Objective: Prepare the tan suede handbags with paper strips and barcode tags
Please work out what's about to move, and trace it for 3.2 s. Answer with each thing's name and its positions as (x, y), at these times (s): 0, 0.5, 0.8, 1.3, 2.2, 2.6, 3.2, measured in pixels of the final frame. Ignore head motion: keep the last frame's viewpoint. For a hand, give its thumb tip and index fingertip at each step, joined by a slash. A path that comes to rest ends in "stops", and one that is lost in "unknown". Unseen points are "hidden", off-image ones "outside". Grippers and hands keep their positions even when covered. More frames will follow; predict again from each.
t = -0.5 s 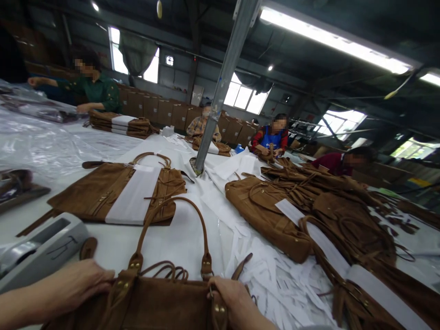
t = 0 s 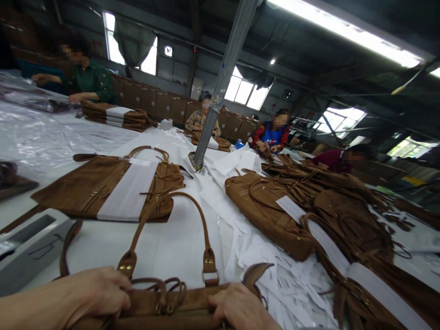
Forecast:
tan suede handbag: (168, 316) (167, 309) (164, 312) (161, 313) (172, 278) (182, 270) (227, 293)
right hand: (216, 326)/(213, 326) (208, 283)/(216, 293) (207, 281)/(216, 277) (210, 276)/(220, 282) (206, 209)/(205, 214) (203, 214)/(203, 217) (238, 242)/(246, 243)

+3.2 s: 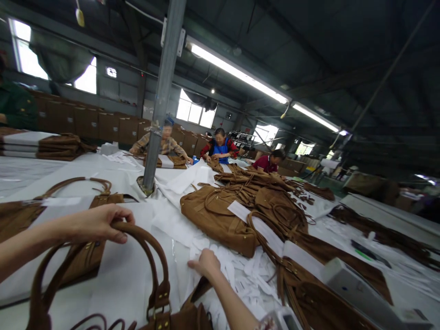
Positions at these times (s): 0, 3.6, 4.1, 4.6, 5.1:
tan suede handbag: (168, 323) (148, 269) (144, 272) (119, 253) (113, 251)
narrow white paper strip: hidden (123, 236) (118, 247) (126, 219) (132, 222)
left hand: (128, 237)/(127, 232) (129, 224)/(111, 245) (123, 234)/(113, 243) (128, 222)/(120, 229) (133, 215)/(133, 222)
right hand: (191, 259)/(200, 257) (139, 254)/(130, 250) (108, 274)/(104, 267) unknown

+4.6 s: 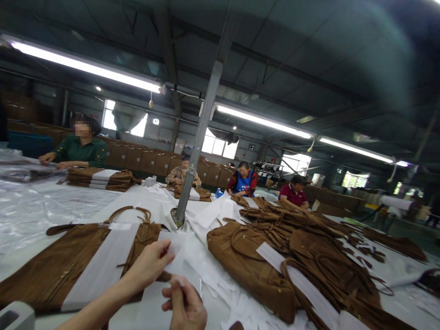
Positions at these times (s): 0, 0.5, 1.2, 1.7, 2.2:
tan suede handbag: (166, 278) (167, 273) (172, 283) (170, 273) (110, 322)
narrow white paper strip: (172, 249) (179, 252) (182, 264) (174, 258) (170, 245)
left hand: (173, 252)/(167, 257) (182, 246)/(179, 252) (179, 260)/(174, 276) (178, 247)/(174, 253) (177, 223)/(175, 229)

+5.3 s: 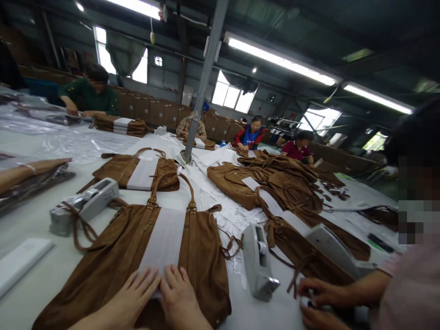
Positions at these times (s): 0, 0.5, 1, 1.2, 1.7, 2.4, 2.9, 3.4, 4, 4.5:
tan suede handbag: (148, 266) (148, 268) (150, 269) (152, 264) (158, 263) (159, 255) (161, 255) (159, 250) (160, 251) (157, 258)
wide white paper strip: (164, 243) (173, 208) (179, 183) stops
right hand: (157, 302)/(159, 276) outside/(189, 304) (194, 325)/(206, 298) (202, 300)/(213, 282) (200, 286)/(208, 271) (185, 278)/(194, 262) (184, 266)/(194, 258) (189, 256)/(196, 254) (192, 259)/(197, 253) (187, 262)/(195, 255)

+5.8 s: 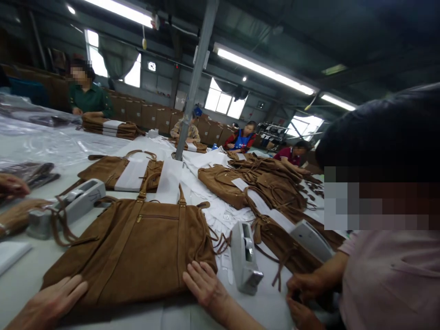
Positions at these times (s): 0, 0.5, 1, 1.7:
tan suede handbag: (141, 257) (136, 252) (147, 252) (157, 250)
right hand: (193, 281)/(184, 275) (192, 301)/(189, 280) (157, 279)/(169, 263) (153, 294)/(150, 268)

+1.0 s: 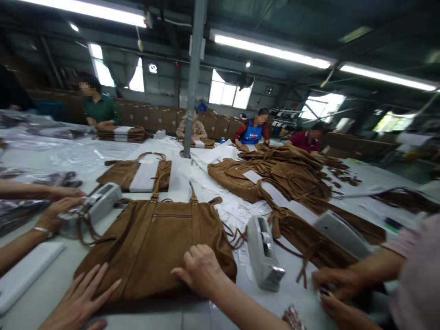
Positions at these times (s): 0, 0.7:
left hand: (97, 317)/(113, 285) (221, 207)/(220, 206)
right hand: (172, 280)/(183, 263) (170, 294)/(165, 269)

